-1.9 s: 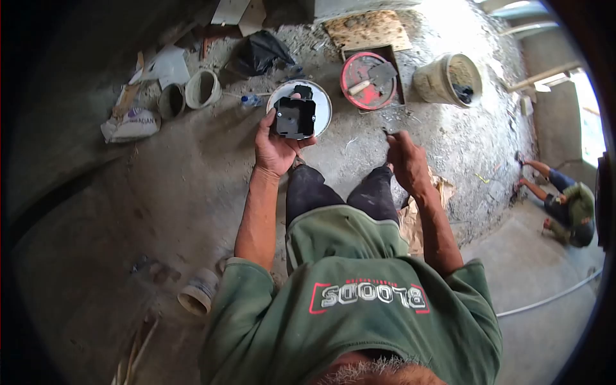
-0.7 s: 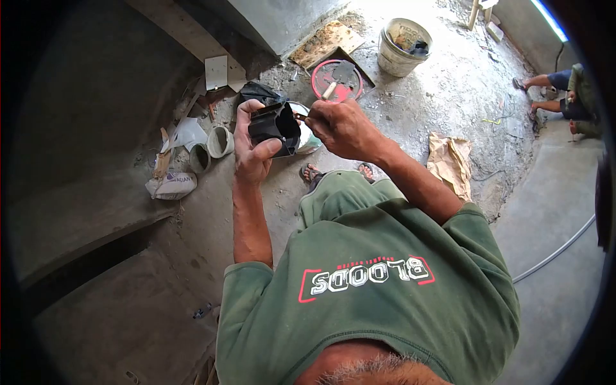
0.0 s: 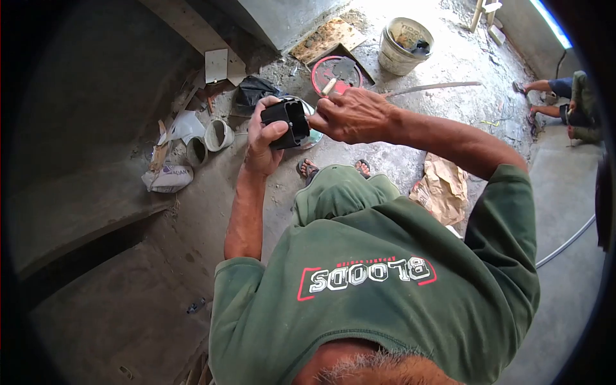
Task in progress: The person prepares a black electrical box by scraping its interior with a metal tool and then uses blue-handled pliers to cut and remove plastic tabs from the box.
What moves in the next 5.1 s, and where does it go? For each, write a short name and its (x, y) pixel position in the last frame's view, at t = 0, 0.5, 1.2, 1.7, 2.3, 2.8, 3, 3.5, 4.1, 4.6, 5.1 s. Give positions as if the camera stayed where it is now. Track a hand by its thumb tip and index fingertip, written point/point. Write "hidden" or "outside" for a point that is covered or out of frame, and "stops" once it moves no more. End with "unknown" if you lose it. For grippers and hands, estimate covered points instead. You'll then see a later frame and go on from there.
black electrical box: (286, 123) (289, 116) (305, 102) (312, 95) (321, 95) (319, 97) (310, 99) (309, 101) (309, 100) (315, 99) (318, 102)
thin metal hacksaw blade: (409, 90) (419, 83) (433, 72) (438, 65) (453, 90) (441, 51) (428, 66) (432, 71) (437, 79) (436, 76) (436, 66)
left hand: (281, 124)/(277, 99) (306, 132)/(280, 88) (316, 116)/(296, 76) (315, 102)/(303, 68) (336, 109)/(310, 67) (304, 86)/(326, 78) (296, 96)/(309, 75) (313, 119)/(305, 69) (318, 120)/(306, 68) (322, 105)/(312, 73) (321, 108)/(318, 75)
right hand: (324, 121)/(322, 114) (327, 104)/(337, 99) (348, 101)/(346, 92) (349, 83)/(343, 79) (357, 82)/(361, 83) (364, 99)/(364, 96) (357, 85)/(356, 79) (351, 84)/(356, 84) (352, 87)/(351, 82) (354, 85)/(350, 82) (362, 101)/(357, 95)

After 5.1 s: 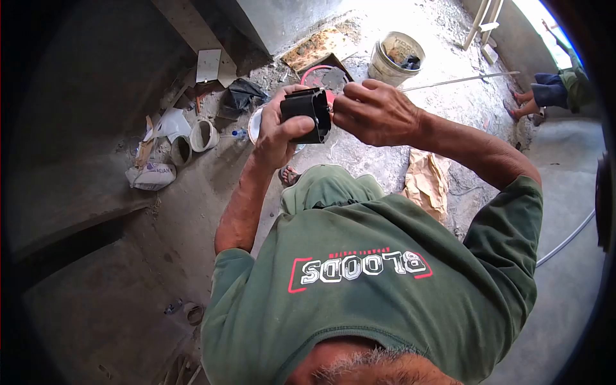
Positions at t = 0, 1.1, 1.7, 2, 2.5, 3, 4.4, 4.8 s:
thin metal hacksaw blade: (424, 87) (424, 90) (426, 94) (422, 90) (327, 89) (366, 158) (324, 124) (326, 120)
left hand: (309, 120)/(308, 88) (302, 116)/(319, 98) (312, 118)/(325, 96) (297, 104)/(316, 90) (291, 95)/(312, 80) (292, 105)/(311, 87) (290, 114)/(312, 88) (298, 111)/(320, 92)
right hand: (348, 116)/(344, 110) (349, 125)/(344, 116) (357, 109)/(360, 109) (344, 101)/(338, 94) (335, 103)/(325, 90) (329, 109)/(331, 103) (327, 130)/(334, 123) (334, 128)/(341, 121)

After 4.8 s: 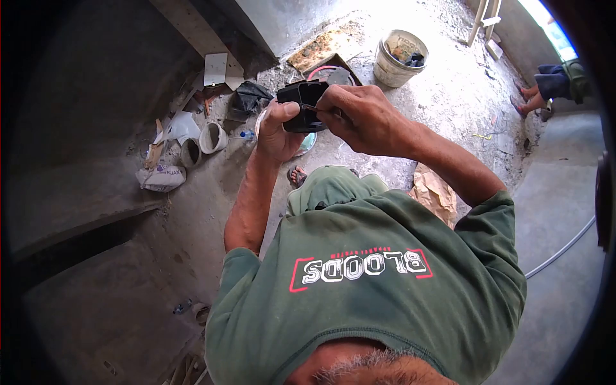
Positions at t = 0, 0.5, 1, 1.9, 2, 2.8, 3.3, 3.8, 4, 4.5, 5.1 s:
black electrical box: (302, 105) (310, 120) (311, 137) (224, 115) (200, 120) (187, 120) (216, 123) (221, 140) (208, 146) (191, 161) (164, 169)
thin metal hacksaw blade: (316, 109) (317, 114) (323, 118) (251, 135) (224, 135) (197, 136) (219, 148) (248, 187) (260, 201) (243, 196) (186, 161)
left hand: (290, 102)/(313, 84) (301, 106)/(324, 99) (301, 124)/(321, 123) (213, 117)/(221, 90) (192, 126)/(197, 95) (175, 125)/(196, 89) (207, 128)/(229, 93) (212, 128)/(224, 124) (200, 140)/(214, 131) (170, 166)/(197, 142) (147, 175)/(168, 149)
right hand: (324, 116)/(330, 108) (336, 122)/(334, 113) (342, 120)/(336, 117) (253, 139)/(258, 140) (226, 140)/(232, 141) (198, 146)/(199, 147) (220, 157)/(226, 160) (242, 164)/(245, 165) (235, 150)/(242, 157) (208, 147)/(216, 145) (186, 165)/(188, 160)

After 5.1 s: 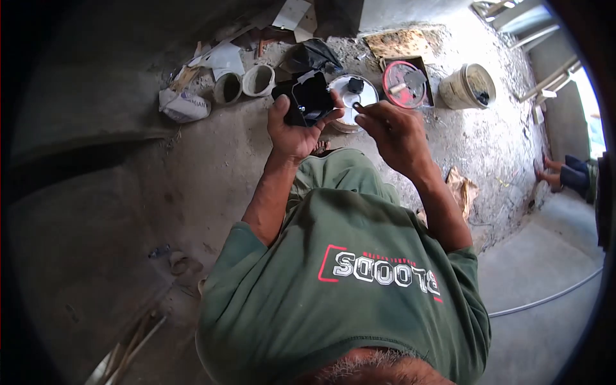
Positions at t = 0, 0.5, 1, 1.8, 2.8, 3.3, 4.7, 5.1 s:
black electrical box: (304, 98) (330, 96) (343, 101) (354, 104) (376, 114) (386, 126) (378, 120) (381, 129)
thin metal hacksaw blade: (362, 110) (368, 100) (378, 106) (385, 114) (440, 169) (457, 190) hidden (401, 142)
left hand: (270, 94)/(319, 75) (302, 88)/(348, 79) (319, 89)/(361, 86) (328, 82)/(371, 88) (379, 117)/(385, 100) (389, 132)/(392, 110) (376, 112)/(389, 114) (386, 125)/(388, 121)
right hand: (365, 115)/(362, 108) (375, 106)/(376, 112) (381, 107)/(382, 118) (392, 117)/(393, 127) (395, 130)/(393, 136) (403, 145)/(402, 141) (470, 166)/(468, 166) (398, 141)/(402, 150)

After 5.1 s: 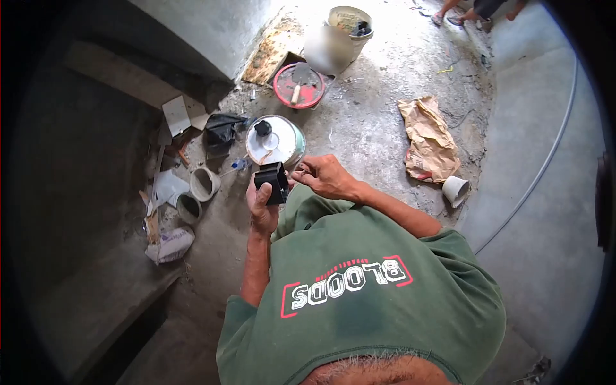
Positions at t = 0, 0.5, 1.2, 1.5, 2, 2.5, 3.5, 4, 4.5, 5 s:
black electrical box: (271, 183) (337, 145) (275, 170) (269, 103) hidden hidden (425, 164) (394, 171) (376, 159) (318, 120)
thin metal hacksaw blade: (300, 169) (358, 142) (397, 50) (375, 5) (356, 20) (348, 6) (341, 24) (359, 38) (350, 29) (355, 21)
left hand: (266, 182)/(275, 166) (334, 142)/(335, 130) (268, 152)/(271, 165) (262, 90)/(267, 103) (335, 152)/(348, 161) (373, 143)/(387, 155) (399, 161)/(415, 174) (373, 163)/(388, 178) (356, 152)/(374, 164) (301, 114)/(313, 120)
right hand: (296, 172)/(308, 173) (353, 141)/(360, 144) (401, 54)/(402, 52) (373, 4)/(374, 4) (355, 17)/(356, 19) (350, 5)/(351, 5) (345, 23)/(349, 25) (354, 39)/(352, 41) (343, 27)/(344, 29) (363, 23)/(364, 23)

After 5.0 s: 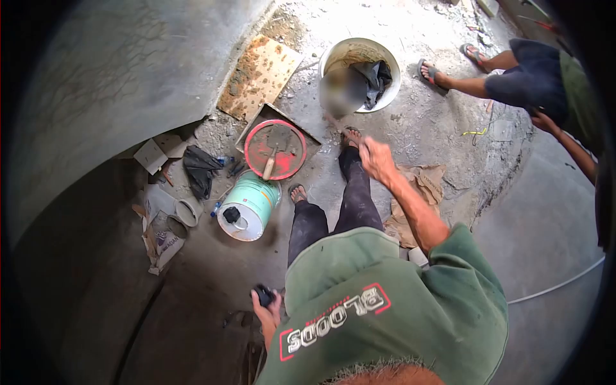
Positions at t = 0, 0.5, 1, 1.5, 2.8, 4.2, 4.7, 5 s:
black electrical box: (264, 295) (221, 275) (242, 297) (254, 326) (209, 353) (279, 377) (283, 377) (285, 378)
thin metal hacksaw blade: (350, 136) (298, 272) (333, 283) (360, 283) (254, 367) (289, 369) (302, 376) (296, 376)
left hand: (250, 292)/(261, 287) (201, 275)/(223, 262) (226, 298)/(244, 287) (240, 328)/(253, 319) (199, 356)/(213, 348) (275, 382)/(288, 372) (279, 381)/(289, 373) (283, 383)/(292, 375)
right hand: (361, 145)/(364, 144) (308, 282)/(312, 275) (339, 291)/(345, 286) (364, 291)/(368, 288) (238, 360)/(238, 357) (287, 371)/(289, 367) (288, 369)/(290, 369) (291, 373)/(294, 371)

